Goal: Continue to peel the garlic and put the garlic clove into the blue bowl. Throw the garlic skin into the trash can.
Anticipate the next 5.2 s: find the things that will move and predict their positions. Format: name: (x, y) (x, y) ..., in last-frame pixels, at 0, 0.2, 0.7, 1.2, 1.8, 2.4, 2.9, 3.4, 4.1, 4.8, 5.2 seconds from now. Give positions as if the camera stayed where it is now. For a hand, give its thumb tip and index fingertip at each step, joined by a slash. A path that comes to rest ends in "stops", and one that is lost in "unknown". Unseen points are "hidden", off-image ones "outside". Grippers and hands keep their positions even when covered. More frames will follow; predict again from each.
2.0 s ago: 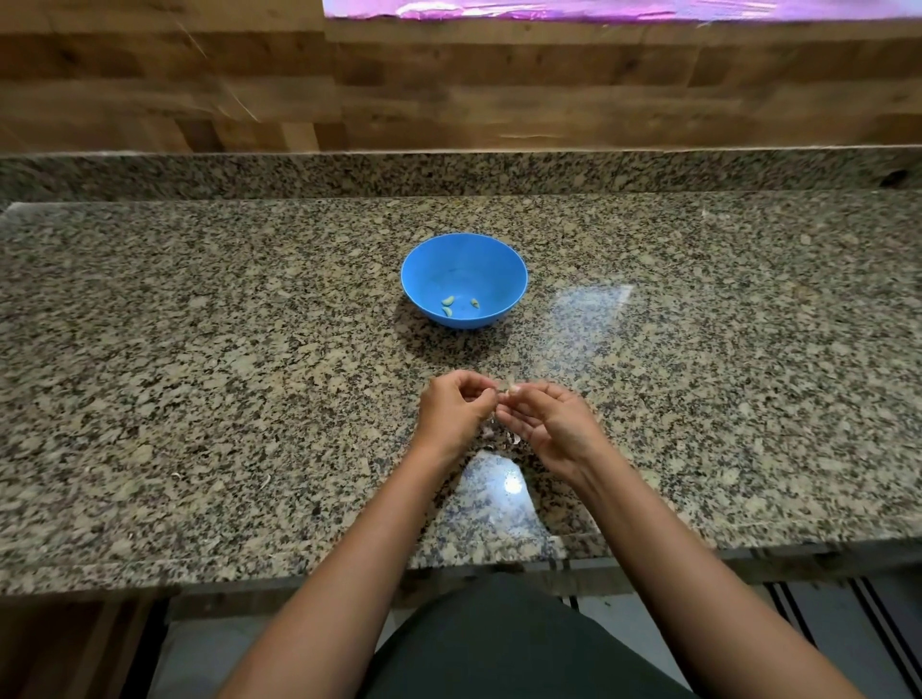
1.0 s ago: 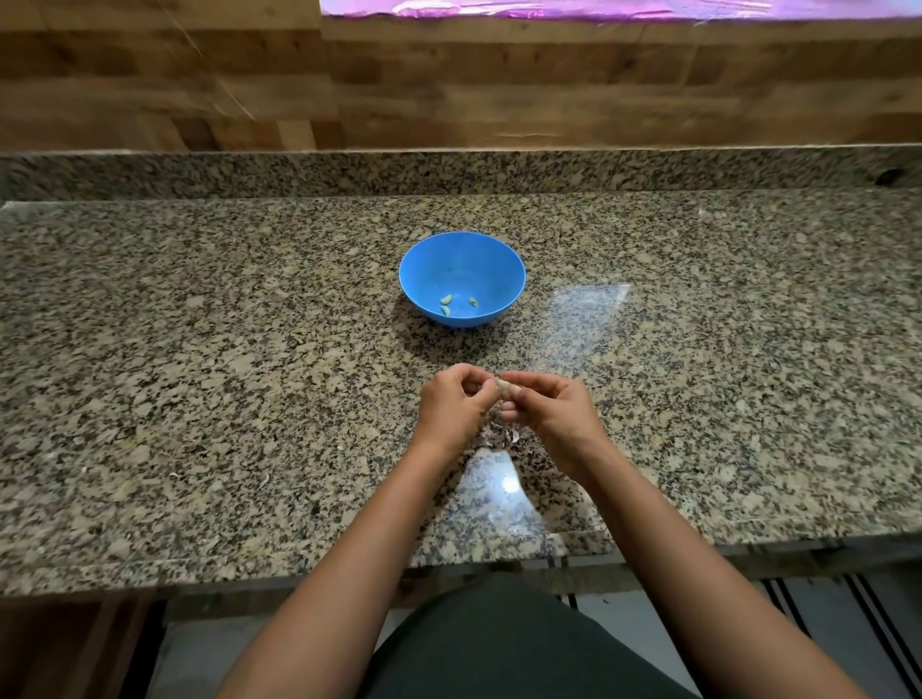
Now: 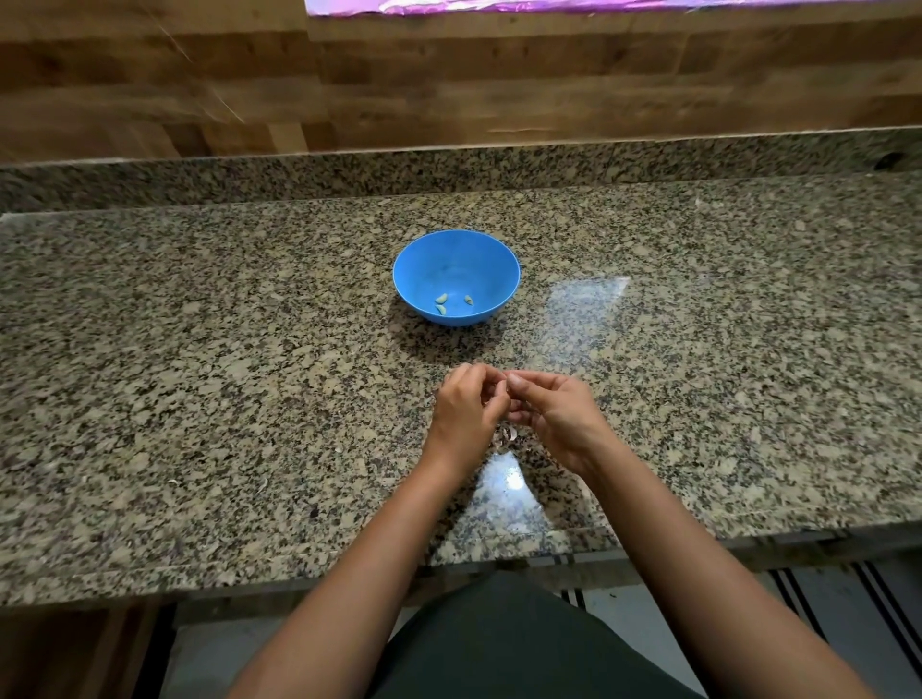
papery garlic skins: (509, 434) (509, 434) (509, 434) (509, 434) (509, 434) (509, 434) (486, 430) (484, 436) outside outside hidden
left hand: (503, 377)/(497, 378) (498, 381)/(496, 384) (503, 385)/(503, 377) (513, 387)/(510, 389) (512, 379)/(502, 382) (470, 400)/(477, 392) (482, 434)/(486, 403) (459, 432)/(462, 419) outside outside outside
right hand: (508, 381)/(496, 380) (517, 378)/(502, 382) (522, 395)/(510, 390) (512, 393)/(506, 386) (511, 389)/(504, 381) (521, 384)/(530, 362) (489, 446)/(477, 423) (500, 436)/(489, 430) outside outside outside

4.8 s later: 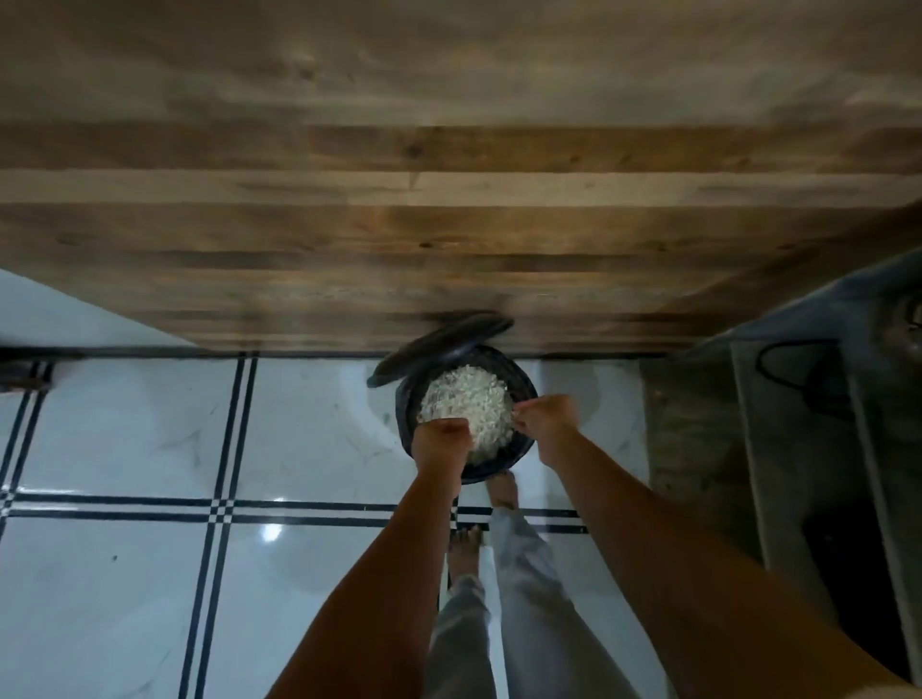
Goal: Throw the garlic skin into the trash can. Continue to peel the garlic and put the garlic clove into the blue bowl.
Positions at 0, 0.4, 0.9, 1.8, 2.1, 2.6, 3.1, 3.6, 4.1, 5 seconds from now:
left hand: (465, 430)/(470, 424) (462, 426)/(468, 417) outside outside outside outside unknown
right hand: (518, 415)/(515, 412) (521, 408)/(513, 405) outside outside outside unknown

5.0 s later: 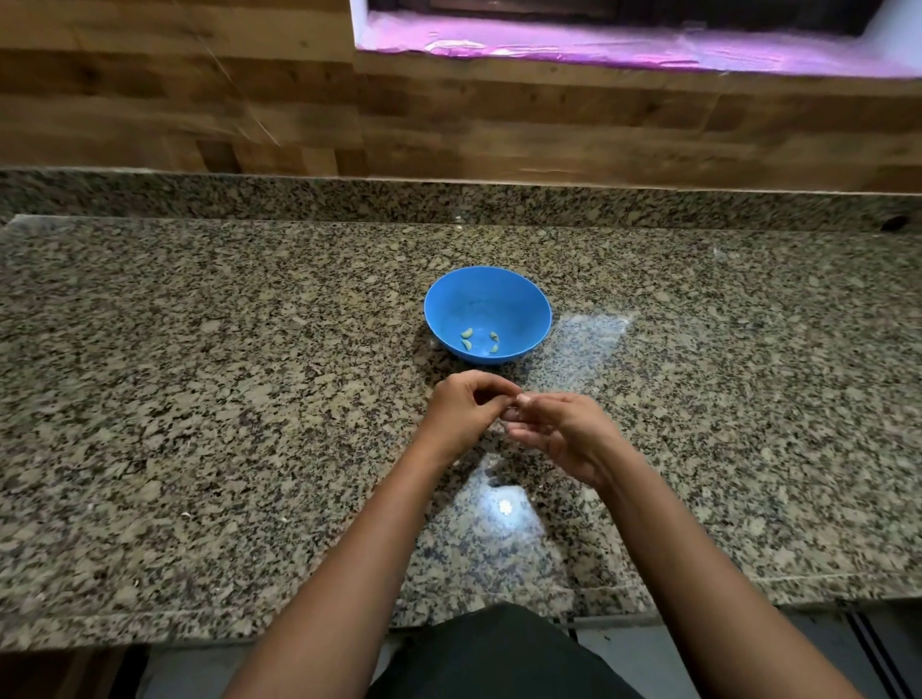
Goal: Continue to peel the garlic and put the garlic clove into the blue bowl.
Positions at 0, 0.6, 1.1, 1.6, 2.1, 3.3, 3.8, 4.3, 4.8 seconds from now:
garlic clove: (514, 404) (536, 445) (541, 437) (525, 418) (524, 422) (525, 415) (525, 416) (538, 418) (519, 412)
left hand: (511, 398)/(517, 389) (532, 468)/(512, 414) (526, 454)/(515, 419) (521, 417)/(522, 418) (518, 414)/(520, 421) (521, 409)/(524, 414) (518, 415)/(521, 431) (536, 415)/(529, 417) (510, 397)/(518, 410)
right hand: (520, 403)/(506, 407) (538, 444)/(536, 440) (542, 434)/(541, 434) (524, 422)/(512, 414) (522, 428)/(516, 423) (521, 421)/(521, 409) (524, 424)/(527, 412) (536, 420)/(538, 411) (524, 414)/(518, 408)

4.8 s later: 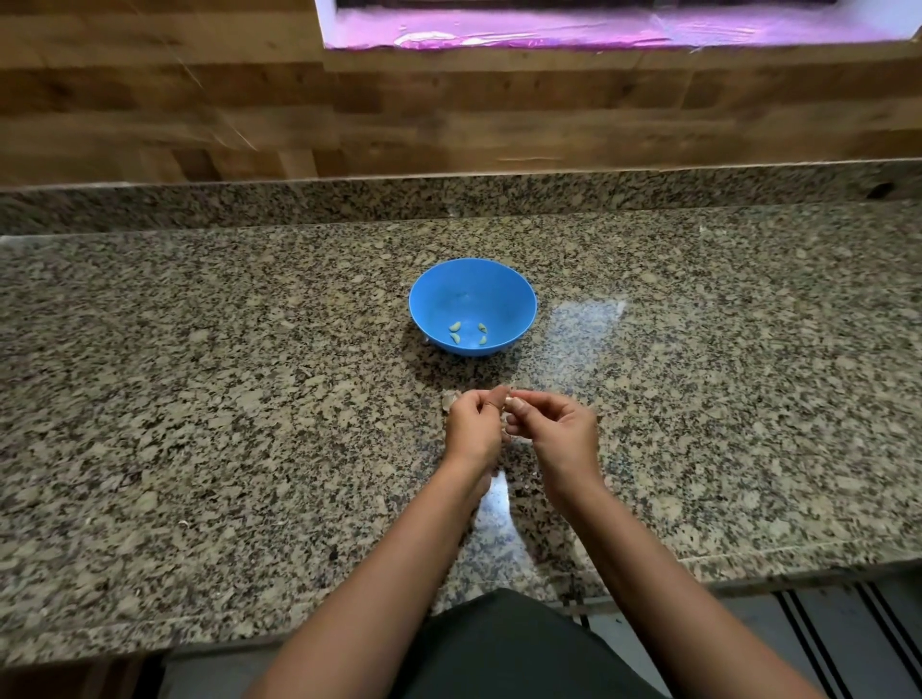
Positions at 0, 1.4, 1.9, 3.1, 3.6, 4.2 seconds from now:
left hand: (499, 386)/(507, 399) (510, 400)/(511, 400) (507, 401)/(503, 406) (517, 394)/(513, 397) (506, 405)/(515, 400) (527, 398)/(521, 399)
right hand: (513, 402)/(506, 397) (510, 409)/(508, 400) (518, 405)/(513, 395) (527, 406)/(517, 402) stops

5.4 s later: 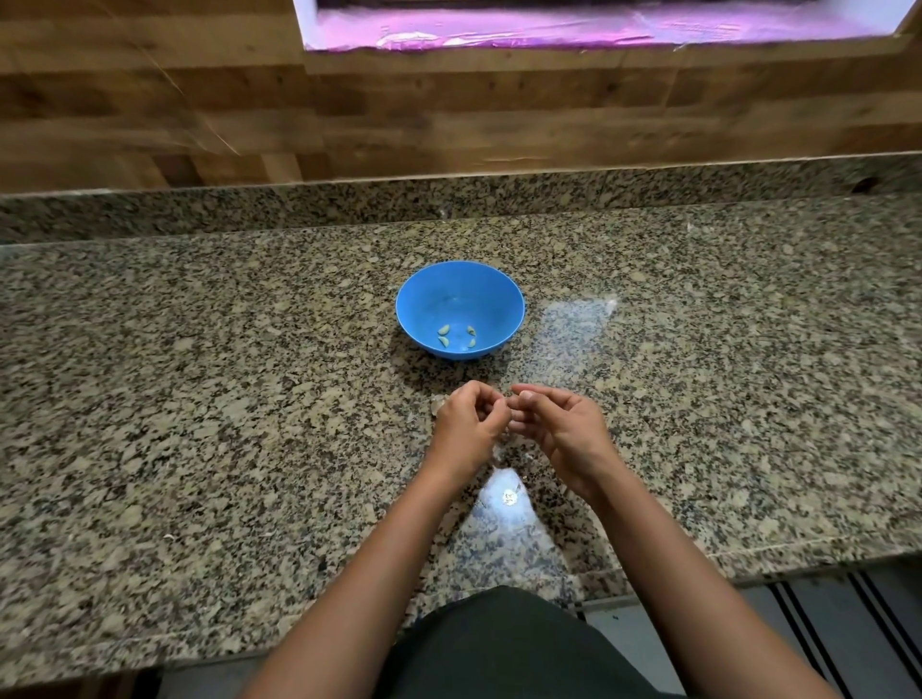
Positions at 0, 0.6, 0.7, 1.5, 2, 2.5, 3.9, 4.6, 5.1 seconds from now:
left hand: (504, 398)/(503, 403) (511, 398)/(503, 392) (504, 397)/(503, 393) (513, 396)/(507, 393) (511, 399)/(507, 393) (507, 397)/(509, 391) (507, 392)/(497, 387) (509, 394)/(488, 388) (497, 396)/(511, 390)
right hand: (521, 396)/(510, 389) (523, 411)/(505, 400) (521, 416)/(506, 400) (518, 394)/(511, 395) (518, 395)/(509, 398) (517, 391)/(513, 400) (508, 405)/(505, 394) (514, 405)/(515, 396) (518, 396)/(513, 387)

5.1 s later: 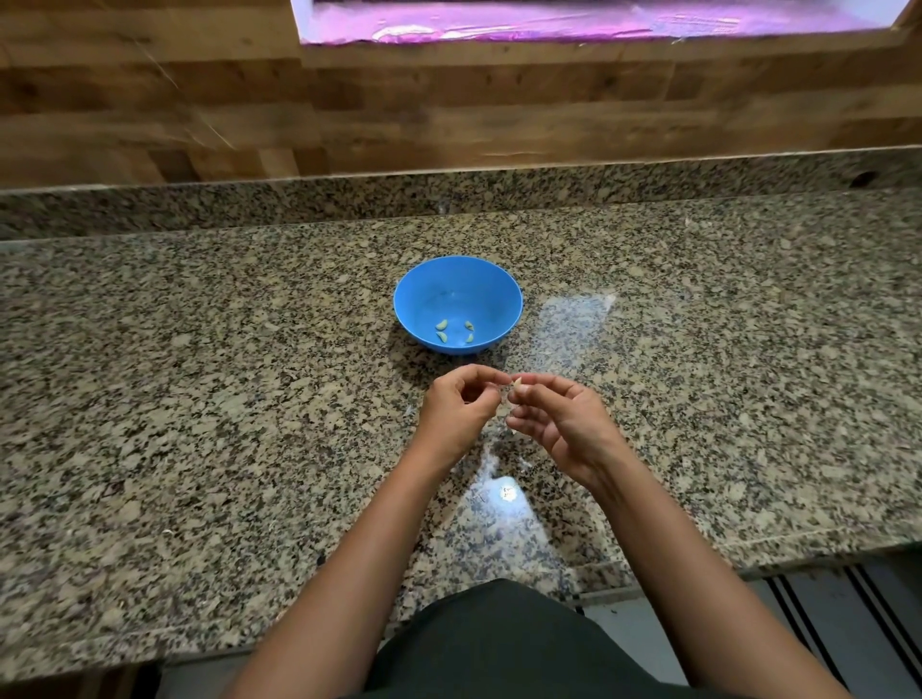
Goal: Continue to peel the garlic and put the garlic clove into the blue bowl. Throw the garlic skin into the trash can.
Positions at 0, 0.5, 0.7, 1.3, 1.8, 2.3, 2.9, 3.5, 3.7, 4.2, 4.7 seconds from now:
papery garlic skins: (506, 464) (506, 464) (506, 464) (506, 464) (506, 464) (472, 448) (468, 458) outside hidden hidden outside
left hand: (495, 390)/(509, 384) (512, 398)/(515, 387) (503, 393)/(509, 389) (483, 401)/(487, 389) (438, 430)/(414, 390) (452, 443)/(437, 409) (452, 435)/(459, 422) outside outside outside outside
right hand: (516, 391)/(511, 382) (517, 397)/(504, 400) (512, 402)/(501, 401) (526, 382)/(523, 384) (464, 481)/(512, 406) (493, 483)/(484, 457) (481, 460)/(472, 457) outside outside outside outside

